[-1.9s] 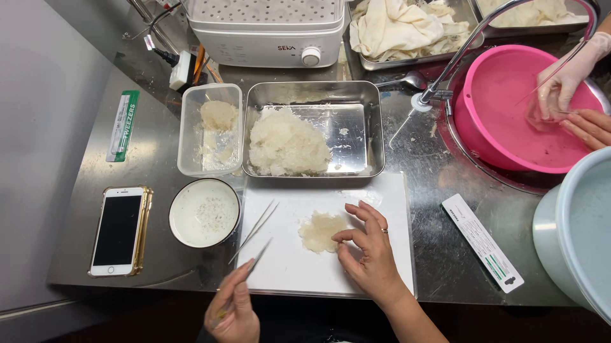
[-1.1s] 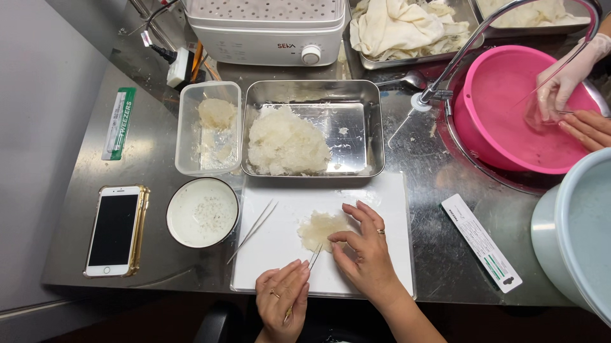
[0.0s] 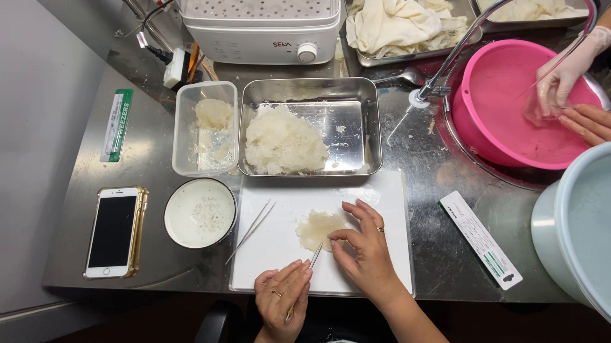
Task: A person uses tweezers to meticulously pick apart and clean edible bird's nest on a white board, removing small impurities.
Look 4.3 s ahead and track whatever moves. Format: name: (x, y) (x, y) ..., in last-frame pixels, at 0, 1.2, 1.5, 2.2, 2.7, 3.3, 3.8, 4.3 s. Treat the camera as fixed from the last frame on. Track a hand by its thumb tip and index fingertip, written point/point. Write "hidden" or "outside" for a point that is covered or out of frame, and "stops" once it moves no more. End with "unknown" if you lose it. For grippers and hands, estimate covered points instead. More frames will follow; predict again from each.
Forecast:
metal tweezers with gold handle: (306, 275) (201, 280) (191, 277) (290, 282) (295, 281) (296, 285) (295, 283) (267, 287)
left hand: (306, 280)/(311, 272) (205, 278)/(199, 268) (191, 275)/(191, 269) (292, 285)/(294, 275) (295, 286)/(299, 276) (299, 290)/(300, 282) (296, 290)/(300, 282) (271, 292)/(272, 283)
right hand: (333, 241)/(329, 238) (340, 242)/(333, 241) (337, 244)/(329, 239) (330, 249)/(328, 247) (333, 244)/(328, 242) (328, 251)/(321, 250) stops

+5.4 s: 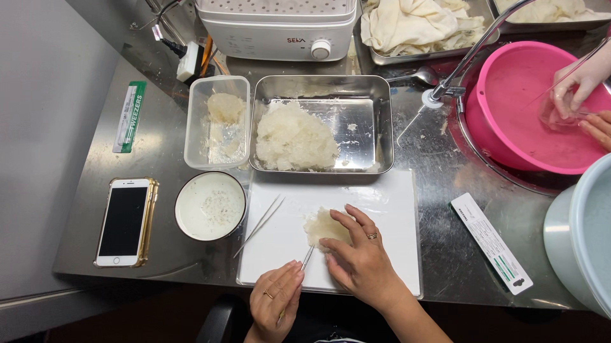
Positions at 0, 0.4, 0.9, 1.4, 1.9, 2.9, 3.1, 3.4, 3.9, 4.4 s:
metal tweezers with gold handle: (298, 277) (298, 276) (291, 277) (223, 268) (279, 287) (297, 278) stops
left hand: (300, 284)/(302, 276) (300, 282)/(302, 273) (294, 284)/(294, 275) (228, 273)/(225, 262) (284, 293)/(283, 281) (298, 285)/(301, 276) (299, 284)/(301, 275) stops

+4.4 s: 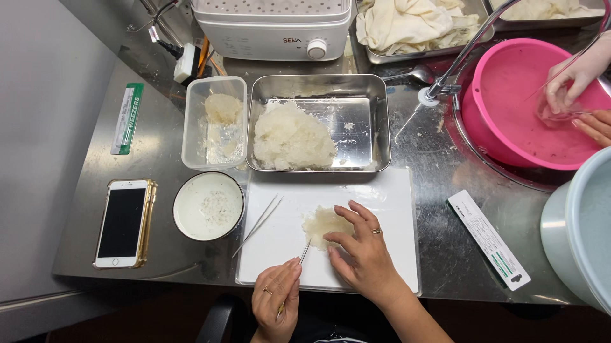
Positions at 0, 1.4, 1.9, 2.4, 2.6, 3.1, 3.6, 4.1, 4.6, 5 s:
metal tweezers with gold handle: (296, 272) (300, 273) (304, 268) (298, 270) (294, 273) (198, 259) (301, 275) (307, 271) (292, 271) (201, 258)
left hand: (297, 279)/(300, 269) (301, 280)/(305, 268) (305, 272)/(310, 263) (297, 278)/(300, 267) (292, 278)/(299, 269) (203, 258)/(200, 250) (303, 283)/(304, 272) (308, 275)/(313, 267) (292, 277)/(295, 267) (204, 254)/(200, 248)
right hand: (330, 246)/(327, 240) (334, 242)/(333, 242) (334, 241)/(333, 241) (331, 244)/(331, 239) (324, 248)/(327, 238) (335, 246)/(327, 241) (339, 240)/(333, 237) (340, 239)/(334, 236) (338, 238)/(337, 238) (335, 244)/(328, 241)

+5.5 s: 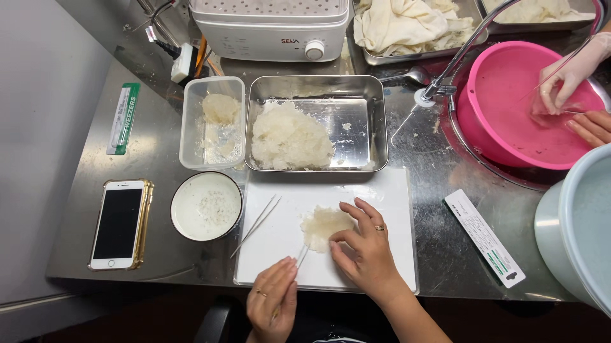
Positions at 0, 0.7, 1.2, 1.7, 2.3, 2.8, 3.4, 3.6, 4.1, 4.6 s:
metal tweezers with gold handle: (292, 276) (308, 268) (305, 268) (307, 268) (304, 268) (309, 267) stops
left hand: (295, 283)/(296, 271) (309, 270)/(314, 261) (304, 273)/(309, 265) (307, 272)/(312, 262) (305, 272)/(310, 264) (309, 271)/(314, 262) stops

